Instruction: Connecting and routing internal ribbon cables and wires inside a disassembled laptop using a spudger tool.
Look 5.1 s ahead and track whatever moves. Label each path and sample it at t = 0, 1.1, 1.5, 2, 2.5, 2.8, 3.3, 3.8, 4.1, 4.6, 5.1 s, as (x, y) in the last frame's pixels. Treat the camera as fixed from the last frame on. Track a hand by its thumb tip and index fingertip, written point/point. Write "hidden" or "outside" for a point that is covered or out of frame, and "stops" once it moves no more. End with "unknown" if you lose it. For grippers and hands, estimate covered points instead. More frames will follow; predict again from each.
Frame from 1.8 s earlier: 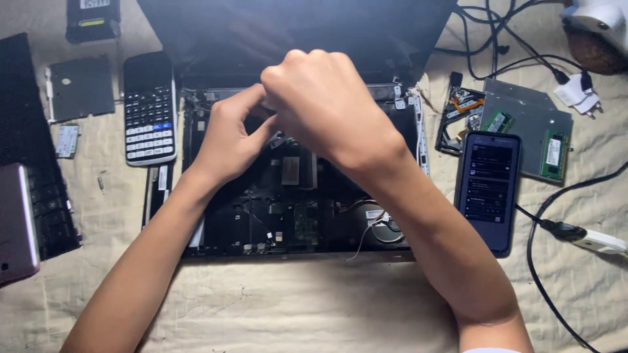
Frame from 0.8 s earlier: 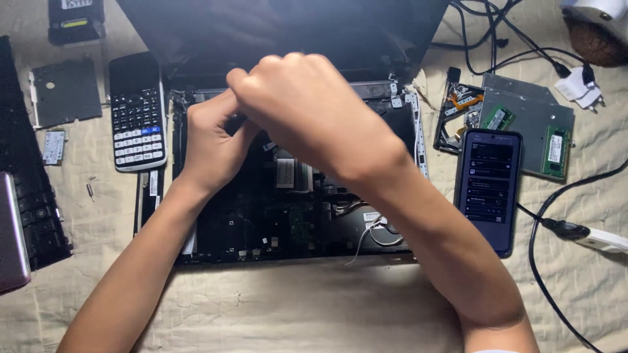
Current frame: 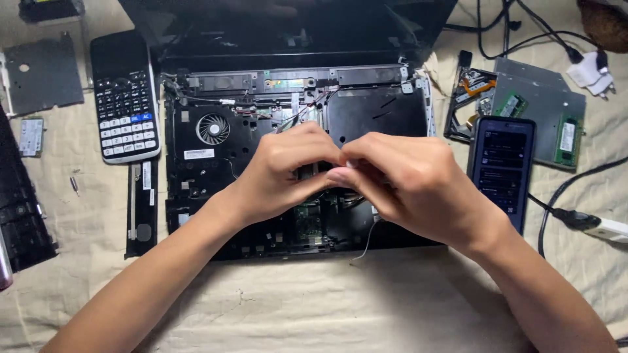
white pen-shaped spudger tool: (348, 166) (345, 168) (346, 174) (348, 168) (344, 174) hidden hidden hidden (347, 179) hidden hidden
left hand: (348, 177)/(344, 169) (346, 175)/(344, 174) (344, 176)/(344, 176) (339, 170)/(349, 172) (343, 178)/(341, 176) (346, 185)/(349, 187) (346, 182)/(343, 176) (347, 192)/(348, 177) (346, 180)/(337, 180) (352, 205)/(351, 167) (345, 177)/(346, 183)
right hand: (334, 175)/(349, 166) (342, 177)/(352, 167) (339, 184)/(353, 172) (337, 176)/(362, 167) (329, 189)/(361, 178) (370, 174)/(373, 193) (347, 169)/(371, 180) (335, 174)/(371, 185) (330, 195)/(368, 186) (343, 167)/(383, 180) (374, 168)/(374, 192)

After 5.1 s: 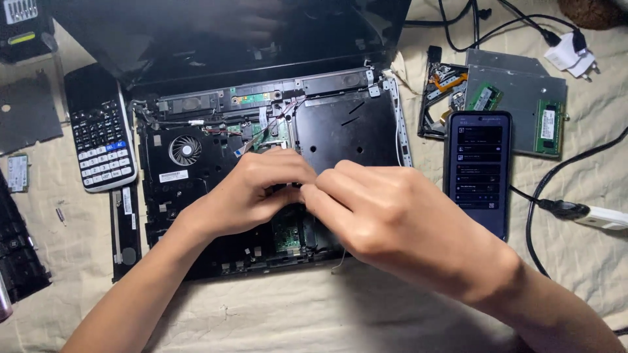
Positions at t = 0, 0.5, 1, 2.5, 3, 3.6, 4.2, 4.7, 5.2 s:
white pen-shaped spudger tool: hidden hidden hidden (326, 167) (292, 160) (298, 152) stops
left hand: (311, 189)/(313, 195) (313, 200)/(308, 195) (313, 205)/(317, 202) (193, 127)/(175, 98) (305, 168)/(297, 153) (293, 152)/(295, 144) stops
right hand: (328, 182)/(330, 206) (286, 203)/(336, 211) (338, 186)/(343, 214) (312, 172)/(364, 183) (299, 166)/(298, 158) (303, 147)/(290, 134) (301, 152)/(293, 137) stops

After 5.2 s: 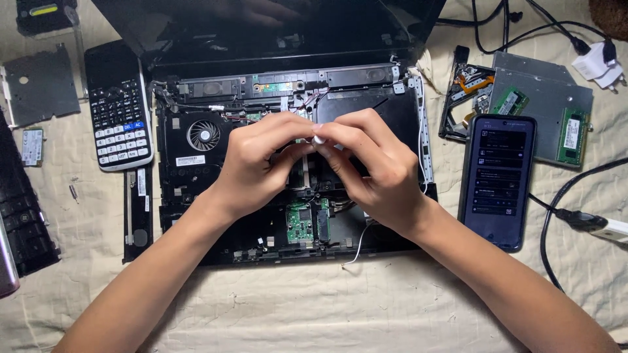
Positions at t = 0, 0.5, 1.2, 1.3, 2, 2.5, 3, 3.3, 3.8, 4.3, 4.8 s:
left hand: (309, 142)/(320, 133) (310, 141)/(317, 134) (310, 141)/(321, 134) (309, 141)/(321, 134) (309, 141)/(321, 134) (308, 142)/(321, 135) (313, 146)/(323, 144) (315, 145)/(308, 144) (326, 155)/(316, 142) (309, 141)/(309, 143) (309, 144)/(306, 140)
right hand: (324, 144)/(319, 129) (323, 145)/(315, 127) (325, 143)/(318, 128) (324, 143)/(317, 129) (325, 144)/(317, 129) (325, 145)/(318, 129) (318, 153)/(326, 141) (345, 142)/(312, 137) (312, 136)/(351, 154) (343, 152)/(338, 159) (299, 139)/(323, 143)

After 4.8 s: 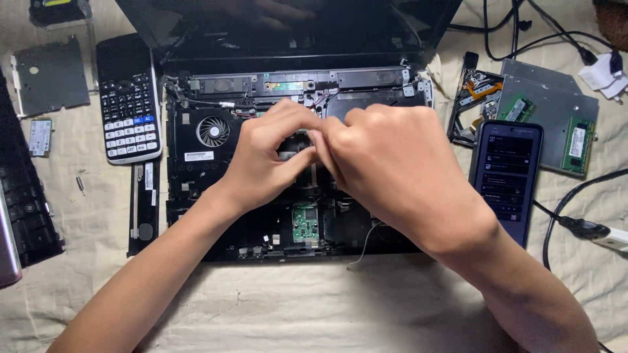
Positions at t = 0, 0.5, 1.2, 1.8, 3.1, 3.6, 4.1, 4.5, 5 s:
white pen-shaped spudger tool: hidden hidden hidden hidden hidden (336, 124) (304, 189) hidden hidden
left hand: (323, 142)/(321, 137) (331, 147)/(329, 134) (322, 138)/(326, 139) (319, 139)/(322, 146) (329, 143)/(325, 129) (302, 115)/(313, 101) (253, 88)/(265, 78) (258, 90)/(267, 80) (262, 91)/(272, 84)
right hand: (315, 136)/(338, 141) (355, 138)/(343, 141) (359, 135)/(335, 135) (309, 134)/(350, 137) (358, 126)/(334, 129) (396, 113)/(377, 130) (311, 193)/(342, 197) (331, 200)/(330, 220) (284, 196)/(324, 201)

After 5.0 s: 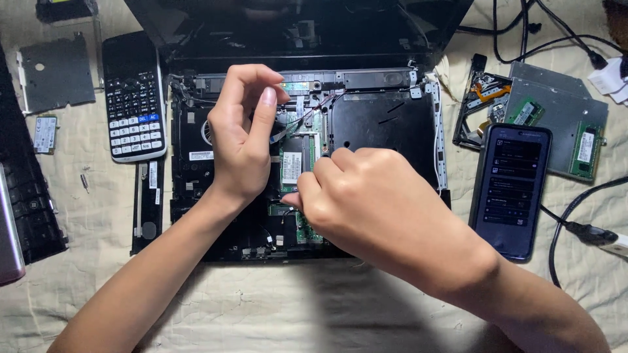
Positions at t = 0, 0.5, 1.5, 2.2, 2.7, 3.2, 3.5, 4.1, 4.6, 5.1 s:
white pen-shaped spudger tool: hidden hidden hidden hidden hidden (285, 222) (339, 240) (338, 237) (343, 230) (346, 222)
left hand: (269, 91)/(279, 84) (267, 93)/(279, 86) (268, 93)/(280, 87) (271, 95)/(279, 88) (261, 173)/(284, 167) (262, 177)/(284, 172) (263, 168)/(292, 169) (265, 170)/(293, 170) (269, 169)/(297, 173) (269, 164)/(294, 168)
right hand: (289, 197)/(330, 202) (320, 196)/(321, 219) (325, 198)/(322, 222) (315, 198)/(317, 227) (316, 202)/(313, 217) (290, 222)/(292, 217) (312, 234)/(307, 235) (303, 228)/(317, 240) (311, 217)/(316, 232) (314, 206)/(318, 221)

